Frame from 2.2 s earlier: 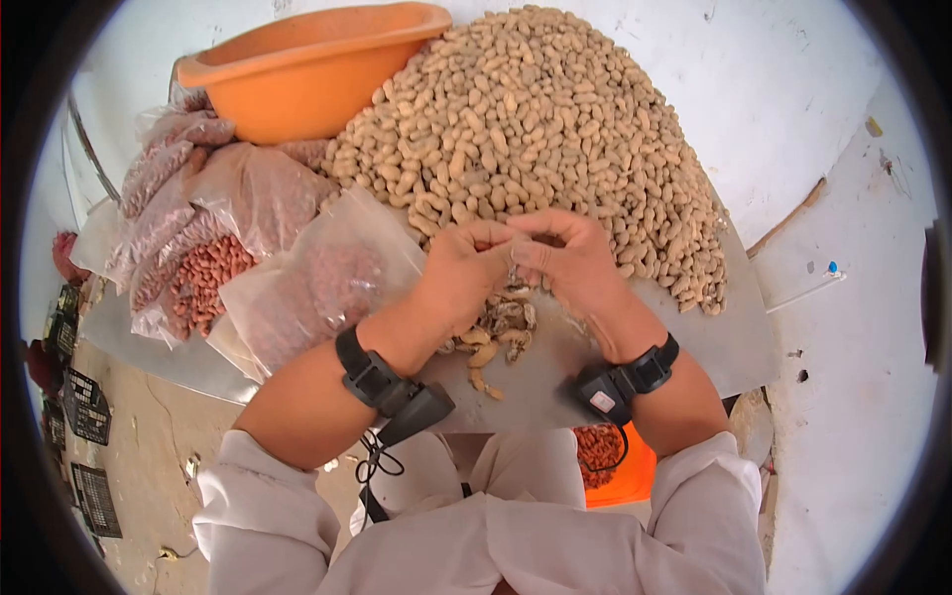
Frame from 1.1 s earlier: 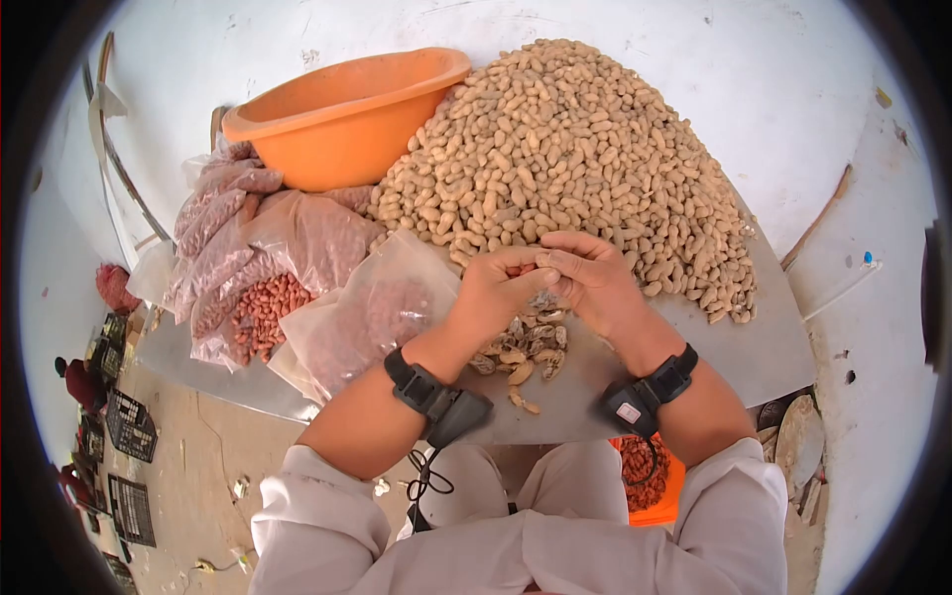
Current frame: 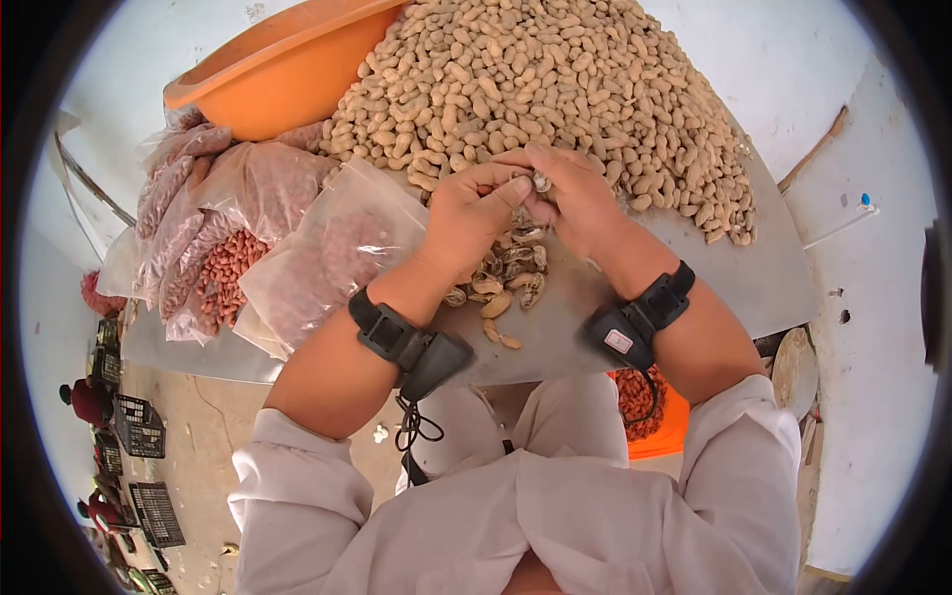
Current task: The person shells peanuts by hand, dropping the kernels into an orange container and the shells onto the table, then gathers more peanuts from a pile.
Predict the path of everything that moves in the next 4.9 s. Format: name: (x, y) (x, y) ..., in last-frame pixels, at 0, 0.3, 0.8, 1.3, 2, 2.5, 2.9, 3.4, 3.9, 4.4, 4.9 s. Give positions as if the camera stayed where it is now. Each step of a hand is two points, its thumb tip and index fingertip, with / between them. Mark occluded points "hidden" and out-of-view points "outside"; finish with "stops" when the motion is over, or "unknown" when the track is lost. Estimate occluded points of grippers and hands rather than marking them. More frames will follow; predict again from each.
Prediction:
clear zip bag of kernels: (333, 256) (333, 256) (333, 256) (333, 256) (333, 256) (333, 256) (333, 256) (333, 256) (333, 256) (333, 256) (372, 280)
handful of red peanut kernels: hidden hidden hidden (483, 183) (490, 188) (496, 192) (475, 182) (450, 171) (484, 181) (521, 194) (540, 201)
peanut pod: (538, 181) (525, 168) (513, 172) (527, 177) (524, 166) (537, 177) (515, 171) hidden hidden hidden hidden
left hand: (520, 185)/(534, 193) (502, 164)/(522, 167) (503, 164)/(520, 176) (516, 176)/(531, 169) (500, 161)/(515, 163) (526, 194)/(532, 184) (510, 169)/(520, 159) (455, 108)/(471, 114) (514, 93)/(513, 94) (549, 196)/(553, 178) (424, 180)/(441, 169)
right hand: (534, 145)/(499, 164) (530, 154)/(511, 152) (522, 182)/(509, 167) (532, 186)/(539, 175) (538, 161)/(537, 155) (541, 161)/(539, 156) (521, 172)/(513, 165) (519, 192)/(511, 183) (527, 119)/(467, 130) (544, 172)/(517, 155) (576, 178)/(538, 165)

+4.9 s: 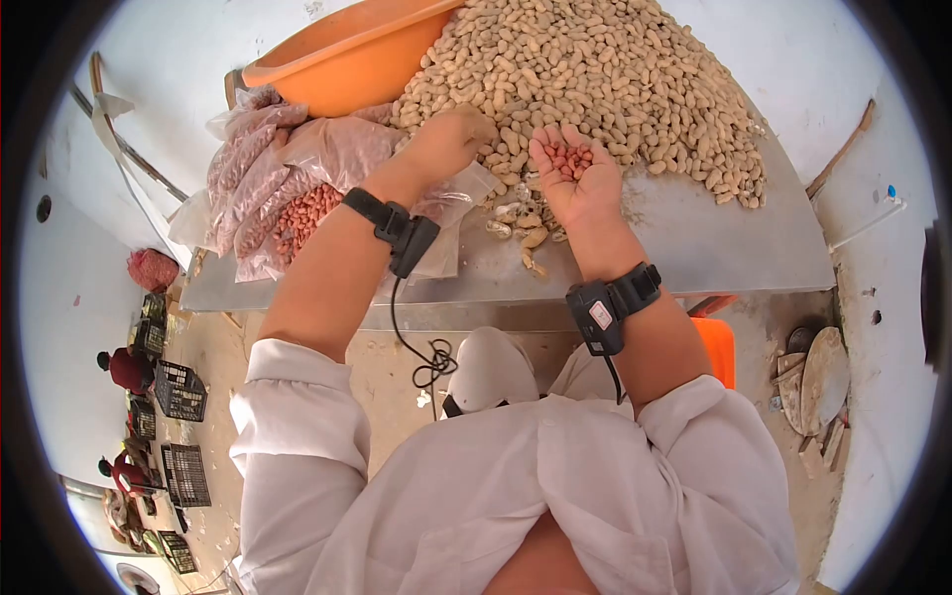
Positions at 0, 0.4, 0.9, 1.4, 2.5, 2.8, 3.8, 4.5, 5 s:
clear zip bag of kernels: (439, 208) (432, 208) (410, 218) (391, 222) (413, 211) (410, 202) (387, 212) (398, 206) (382, 213)
handful of red peanut kernels: (568, 158) (565, 156) (511, 132) (437, 138) hidden hidden hidden hidden hidden
small heap of empty peanut shells: (524, 220) (524, 220) (524, 220) (524, 220) (524, 220) (524, 220) (524, 220) (555, 203) (555, 210)
left hand: (480, 142)/(493, 134) (455, 166)/(468, 160) (430, 162)/(437, 158) (410, 160)/(416, 155) (413, 169)/(425, 149) (410, 169)/(427, 147) (382, 157)/(388, 149) (403, 157)/(415, 136) (475, 246)/(482, 228)
right hand: (596, 141)/(565, 130) (595, 137)/(562, 128) (533, 105)/(511, 110) (428, 95)/(422, 111) (506, 266)/(502, 262) (488, 249)/(494, 245) (442, 144)/(441, 140) (534, 246)/(513, 227) (549, 210)/(541, 175)

